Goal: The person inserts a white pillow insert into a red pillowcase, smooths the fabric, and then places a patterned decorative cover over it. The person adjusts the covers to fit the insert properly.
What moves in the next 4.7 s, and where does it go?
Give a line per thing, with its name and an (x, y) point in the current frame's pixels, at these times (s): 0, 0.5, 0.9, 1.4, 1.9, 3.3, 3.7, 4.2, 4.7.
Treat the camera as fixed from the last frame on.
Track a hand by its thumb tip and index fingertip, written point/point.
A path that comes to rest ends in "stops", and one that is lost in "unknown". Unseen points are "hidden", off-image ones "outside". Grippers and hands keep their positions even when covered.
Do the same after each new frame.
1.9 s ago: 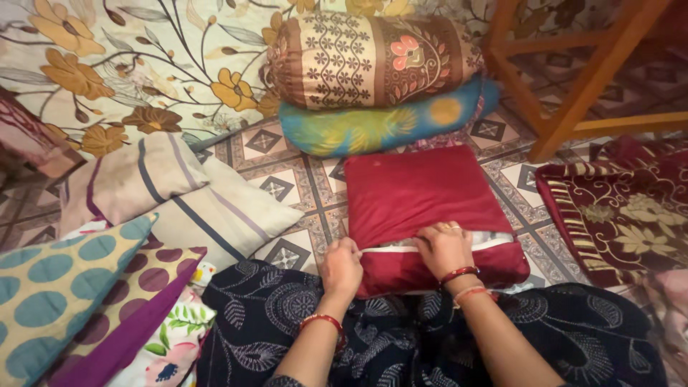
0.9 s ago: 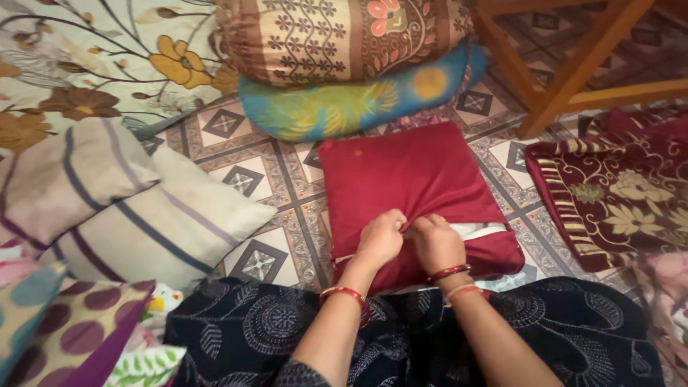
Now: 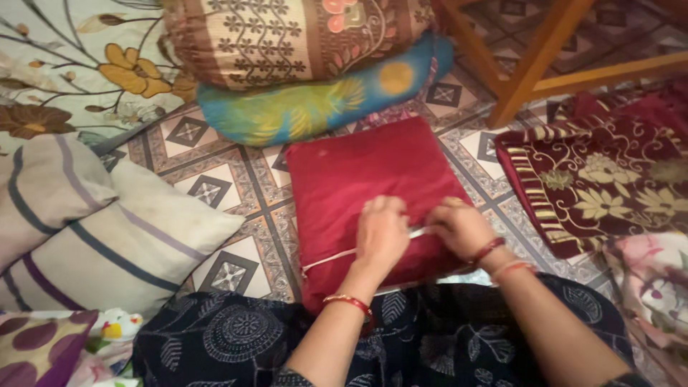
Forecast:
left hand: (398, 219)/(397, 212) (420, 219)/(417, 215) (419, 218)/(416, 213) (418, 211)/(417, 212) (428, 234)/(420, 226) (456, 208)/(455, 210) (452, 206)/(452, 207) (459, 214)/(456, 212) (453, 214)/(453, 213)
right hand: (429, 230)/(430, 224) (429, 222)/(429, 217) (443, 215)/(447, 213) (426, 231)/(431, 224) (440, 227)/(449, 222) (469, 225)/(467, 215) (479, 232)/(471, 228) (473, 245)/(464, 234) (465, 236)/(467, 229)

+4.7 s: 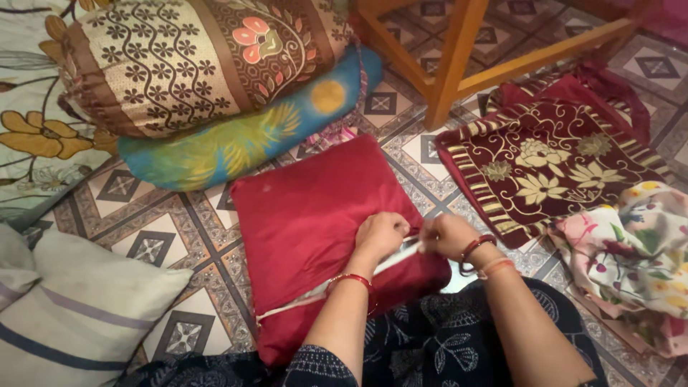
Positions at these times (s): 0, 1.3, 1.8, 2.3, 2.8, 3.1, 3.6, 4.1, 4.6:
left hand: (406, 229)/(406, 228) (408, 236)/(403, 234) (402, 233)/(404, 229) (386, 245)/(384, 234) (379, 244)/(376, 236) (379, 252)/(379, 242) (377, 247)/(381, 235) (350, 253)/(351, 245) (352, 262)/(352, 250)
right hand: (421, 249)/(422, 241) (429, 243)/(430, 240) (422, 231)/(421, 226) (407, 264)/(403, 254) (392, 247)/(399, 245) (395, 241)/(402, 241) (375, 282)/(375, 272) (364, 268)/(368, 265) (357, 287)/(357, 279)

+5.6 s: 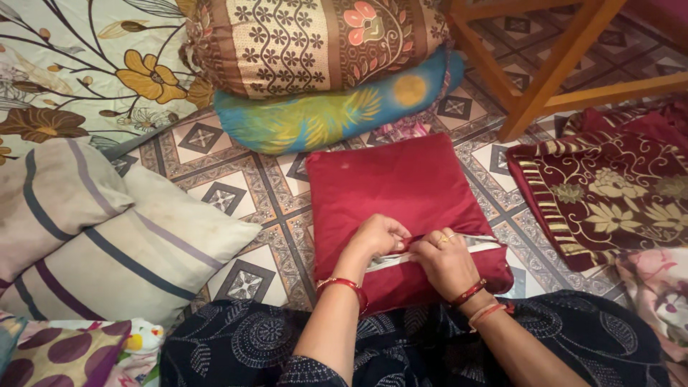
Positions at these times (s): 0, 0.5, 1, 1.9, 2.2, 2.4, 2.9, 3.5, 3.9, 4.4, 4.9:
left hand: (403, 244)/(409, 237) (400, 241)/(407, 235) (401, 242)/(406, 236) (401, 245)/(408, 237) (405, 247)/(410, 239) (405, 250)/(410, 243) (402, 251)/(409, 243) (365, 257)/(366, 252) (374, 258)/(376, 254) (361, 273)/(359, 260) (361, 265)/(361, 258)
right hand: (414, 257)/(412, 249) (420, 259)/(418, 258) (413, 260)/(413, 252) (407, 274)/(405, 263) (413, 267)/(410, 262) (413, 263)/(413, 258) (397, 276)/(400, 266) (387, 282)/(387, 267) (382, 273)/(388, 269) (377, 277)/(378, 264) (361, 279)/(368, 268)

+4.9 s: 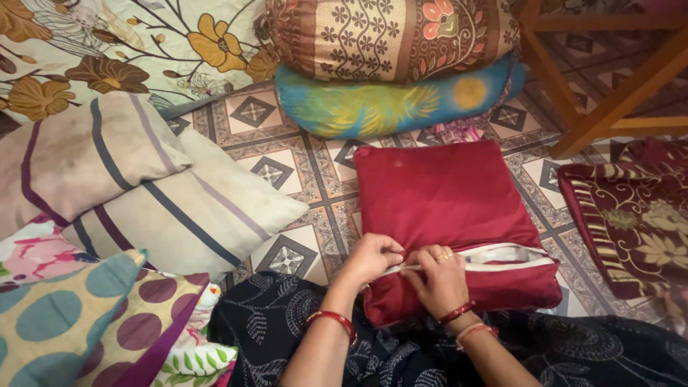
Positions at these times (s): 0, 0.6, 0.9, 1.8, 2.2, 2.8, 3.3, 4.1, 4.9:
left hand: (401, 259)/(402, 253) (390, 264)/(387, 255) (392, 266)/(389, 257) (413, 271)/(406, 257) (416, 264)/(415, 257) (421, 263)/(421, 255) (419, 265)/(421, 257) (413, 255)/(414, 248) (410, 251)/(409, 246)
right hand: (404, 272)/(413, 264) (406, 270)/(411, 263) (410, 269)/(414, 263) (427, 266)/(429, 262) (427, 266)/(426, 262) (435, 262)/(439, 259) (442, 268)/(445, 263) (434, 267)/(441, 264) (427, 279)/(432, 267)

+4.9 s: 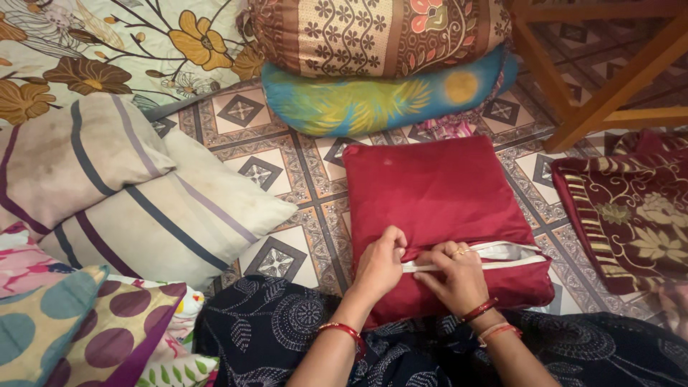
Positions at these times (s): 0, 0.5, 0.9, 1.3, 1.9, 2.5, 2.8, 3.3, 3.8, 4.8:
red zippered cushion: (441, 225) (440, 224) (441, 224) (440, 225) (441, 225) (440, 225) (443, 223) (433, 212) (436, 215) (440, 217)
left hand: (400, 248)/(399, 242) (397, 246)/(400, 242) (397, 246)/(400, 243) (400, 247)/(400, 243) (399, 246)/(401, 244) (399, 246)/(400, 243) (408, 253)/(402, 238) (387, 224)/(343, 197) (401, 231)/(382, 194) (342, 198)/(308, 188)
right hand: (418, 275)/(422, 263) (418, 278)/(421, 263) (417, 278)/(423, 264) (417, 278)/(422, 271) (419, 278)/(416, 270) (419, 278)/(418, 273) (418, 268)/(424, 261) (409, 242)/(418, 238) (409, 250)/(417, 238) (429, 244)/(432, 239)

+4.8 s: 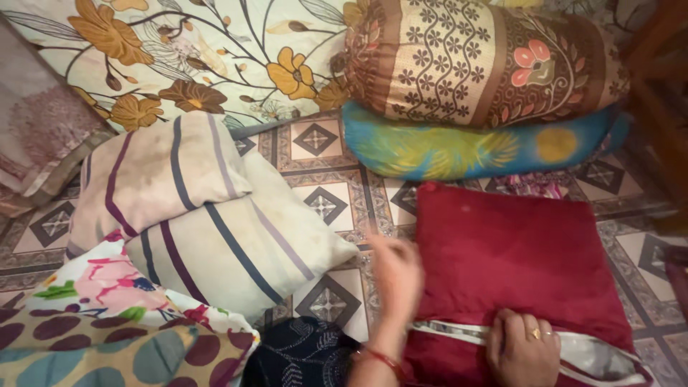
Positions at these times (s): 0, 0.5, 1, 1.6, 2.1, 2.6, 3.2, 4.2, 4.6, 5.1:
red zippered cushion: (516, 288) (508, 290) (505, 292) (509, 287) (505, 290) (506, 292) (508, 291) (505, 299) stops
left hand: (406, 246)/(371, 229) (497, 301)/(473, 274) (531, 292)/(523, 269) (541, 296)/(547, 262) (531, 325)/(541, 292) (528, 322)/(538, 298) (531, 321)/(531, 299) (559, 368)/(546, 331) (543, 338)/(549, 327) (540, 325)/(540, 324)
right hand: (498, 316)/(504, 312) (491, 322)/(496, 306) (528, 294)/(523, 271) (535, 288)/(534, 258) (528, 355)/(533, 311) (531, 337)/(529, 318) (538, 303)/(543, 305) (576, 364)/(574, 355) (576, 380)/(567, 370) (563, 379)/(560, 361)

